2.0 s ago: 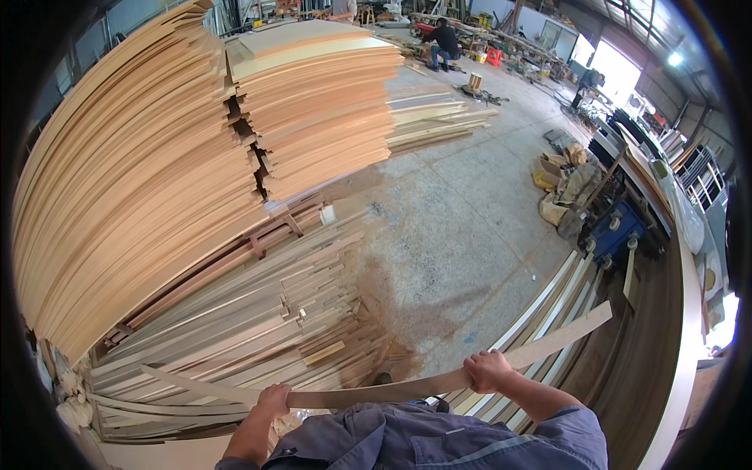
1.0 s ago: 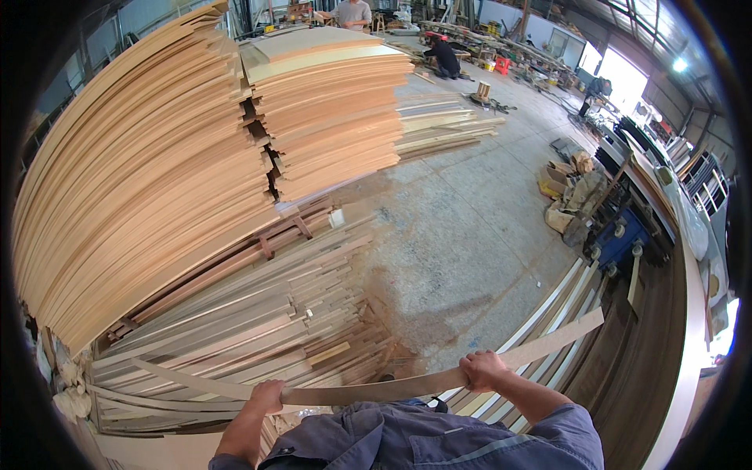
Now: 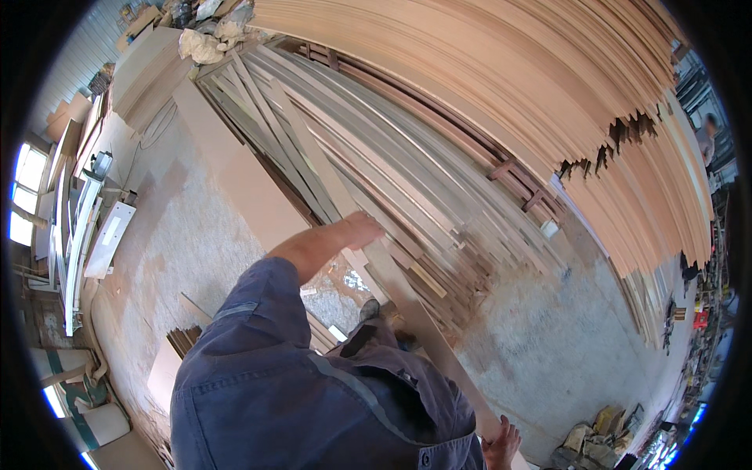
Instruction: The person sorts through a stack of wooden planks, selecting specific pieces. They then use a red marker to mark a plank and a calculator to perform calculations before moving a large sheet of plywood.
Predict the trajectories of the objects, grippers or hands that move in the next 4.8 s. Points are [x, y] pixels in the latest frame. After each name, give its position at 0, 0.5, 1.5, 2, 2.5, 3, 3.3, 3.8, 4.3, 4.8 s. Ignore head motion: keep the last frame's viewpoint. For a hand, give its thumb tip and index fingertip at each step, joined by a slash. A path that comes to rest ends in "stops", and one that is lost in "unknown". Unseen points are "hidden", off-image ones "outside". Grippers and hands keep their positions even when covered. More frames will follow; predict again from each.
long narrow fibreboard strip: [388, 276] [347, 224] [337, 210] [351, 207] [291, 158] [304, 187] [305, 204] [307, 200] [310, 204] [326, 216]
long tan particleboard strip: hidden hidden hidden hidden [322, 202] [322, 202] [322, 202] [321, 196] [324, 196] [351, 178]
left hand: [363, 240]/[374, 237] [338, 220]/[348, 215] [328, 229]/[333, 214] [379, 247]/[377, 249] [326, 192]/[324, 194] [337, 227]/[333, 229] [339, 240]/[330, 243] [355, 250]/[341, 253] [356, 247]/[355, 248] [368, 227]/[369, 239]
right hand: [483, 437]/[503, 417] [476, 423]/[492, 398] [443, 362]/[454, 346] [400, 302]/[409, 274] [364, 263]/[373, 239] [353, 256]/[358, 243] [361, 252]/[365, 246] [358, 252]/[360, 242] [356, 235]/[359, 232] [384, 216]/[390, 212]

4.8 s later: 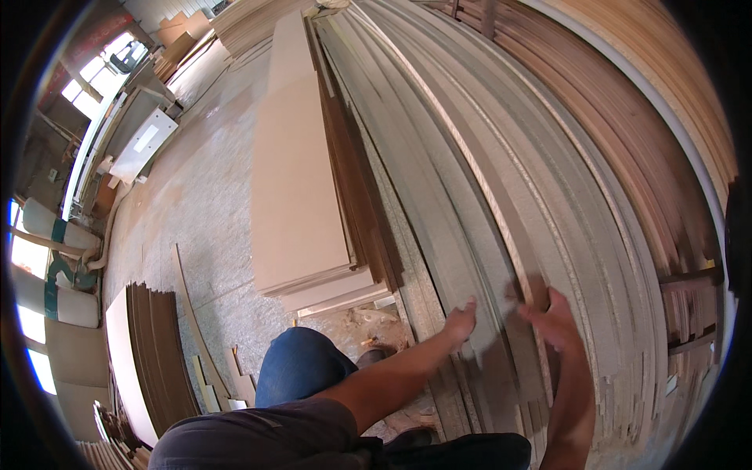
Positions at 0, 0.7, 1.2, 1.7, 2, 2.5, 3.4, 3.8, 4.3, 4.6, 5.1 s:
long tan particleboard strip: [491, 188] [492, 183] [444, 206] [431, 235] [427, 241] [426, 252] [424, 272] [422, 259] [424, 260] [417, 257] [431, 256]
left hand: [472, 296]/[460, 311] [438, 273]/[446, 289] [450, 293]/[437, 312] [442, 298]/[436, 317] [429, 303]/[430, 317] [442, 314]/[439, 318] [446, 315]/[443, 318] [442, 311]/[436, 307] [427, 302]/[422, 316] [430, 308]/[416, 308] [436, 317]/[422, 306]
right hand: [522, 304]/[531, 295] [523, 367]/[550, 346] [491, 350]/[515, 330] [463, 362]/[484, 344] [460, 369]/[481, 347] [441, 397]/[460, 363] [484, 377]/[507, 353] [507, 365]/[528, 349] [513, 382]/[535, 367] [559, 384]/[584, 372] [529, 404]/[546, 402]

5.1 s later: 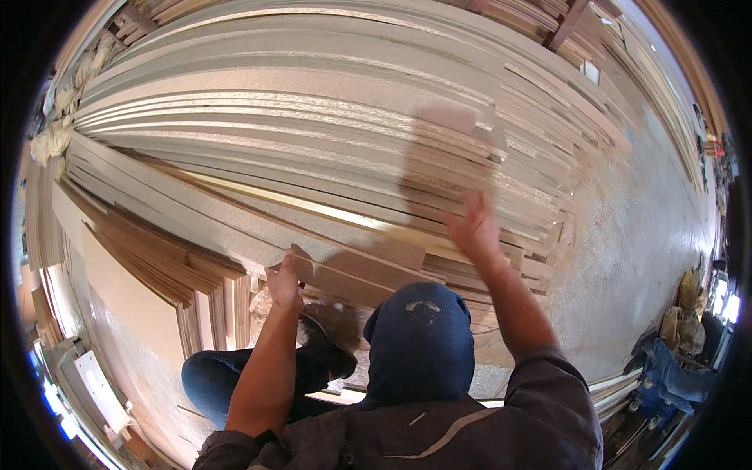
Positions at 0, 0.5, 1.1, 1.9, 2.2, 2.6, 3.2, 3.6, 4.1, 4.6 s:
left hand: [288, 252]/[280, 254] [295, 256]/[278, 257] [345, 266]/[329, 228] [329, 235]/[322, 216] [343, 259]/[340, 236] [342, 257]/[336, 228] [353, 249]/[342, 221] [346, 255]/[332, 226] [360, 257]/[355, 216] [362, 251]/[355, 210]
right hand: [444, 221]/[459, 203] [461, 194]/[486, 168] [440, 132]/[450, 100] [412, 258]/[419, 232] [478, 148]/[503, 133] [475, 172]/[501, 154] [469, 138]/[485, 122] [456, 175]/[474, 151] [463, 154]/[485, 130] [451, 163]/[462, 151]

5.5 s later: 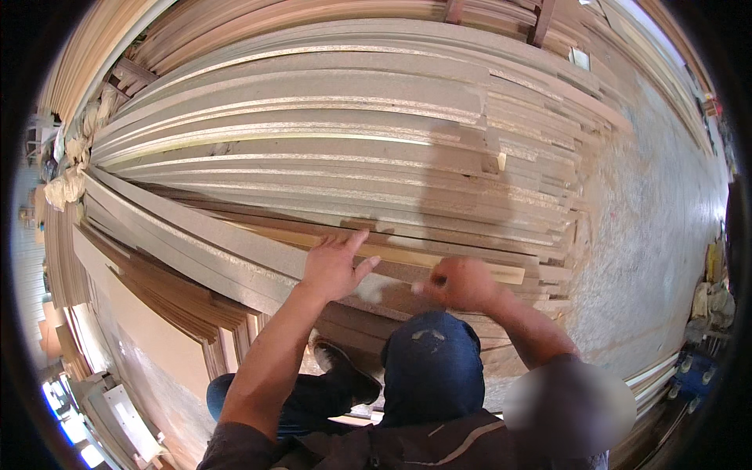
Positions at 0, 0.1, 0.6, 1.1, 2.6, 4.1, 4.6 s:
dark-stained wooden strip: [335, 150] [335, 150] [325, 170] [282, 230] [284, 239] hidden hidden
left hand: [369, 269]/[359, 239] [364, 277]/[356, 255] [363, 263]/[348, 236] [380, 279]/[371, 247] [324, 348]/[312, 319] [331, 349]/[317, 318] [329, 297]/[305, 264]
right hand: [426, 281]/[440, 258] [458, 204]/[478, 188] [489, 188]/[497, 185] [474, 152]/[491, 131] [467, 154]/[496, 121] [458, 128]/[455, 106] [448, 169]/[450, 131]

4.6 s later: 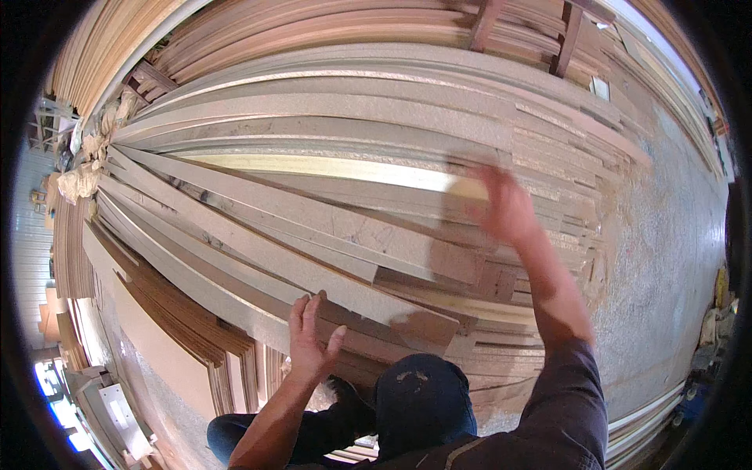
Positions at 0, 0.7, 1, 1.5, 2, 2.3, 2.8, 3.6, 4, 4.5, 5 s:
long beige wooden strip: [341, 129] [302, 226] [292, 232] [288, 232] [269, 218] [260, 215] stops
dusty grey wooden strip: hidden [344, 131] [347, 130] [347, 179] [332, 184] stops
left hand: [341, 334]/[318, 300] [353, 286]/[328, 246] [366, 277]/[352, 243] [360, 268]/[342, 234] [370, 267]/[360, 231] [378, 266]/[365, 231] [382, 263]/[367, 227] [382, 264]/[368, 230] [381, 268]/[368, 232] [375, 272]/[362, 236] unknown
right hand: [469, 210]/[472, 170] [435, 264]/[447, 227] [492, 171]/[511, 154] [474, 218]/[492, 200] [489, 143]/[512, 130] [501, 137]/[518, 135] [496, 148]/[513, 137] [478, 139]/[493, 104] [474, 134]/[493, 102] [463, 165]/[480, 140] [447, 180]/[466, 155]

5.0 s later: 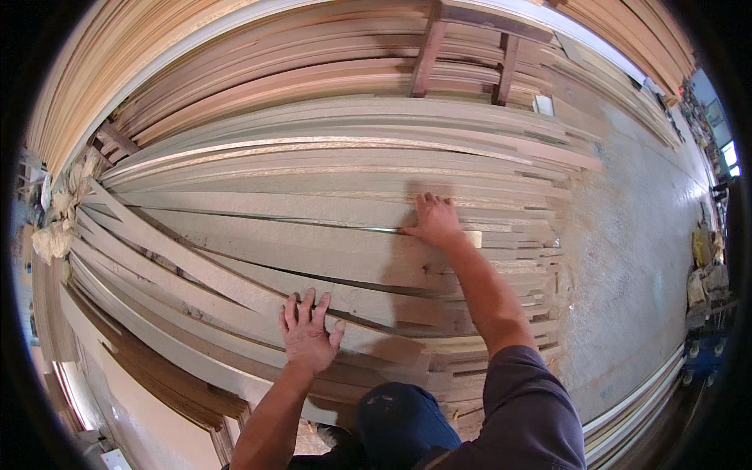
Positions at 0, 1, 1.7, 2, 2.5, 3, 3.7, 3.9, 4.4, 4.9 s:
long beige wooden strip: [247, 294] [247, 294] [247, 294] [247, 294] [247, 294] [247, 294] [247, 294] [247, 294] [283, 268] [291, 225]
right hand: [402, 230]/[417, 201] [423, 209]/[426, 180] [389, 348]/[381, 309] [382, 344]/[381, 311] [411, 210]/[403, 180] [427, 242]/[441, 217] [420, 239]/[435, 209] [430, 201]/[441, 165] [421, 267]/[420, 235] [433, 188]/[441, 167]

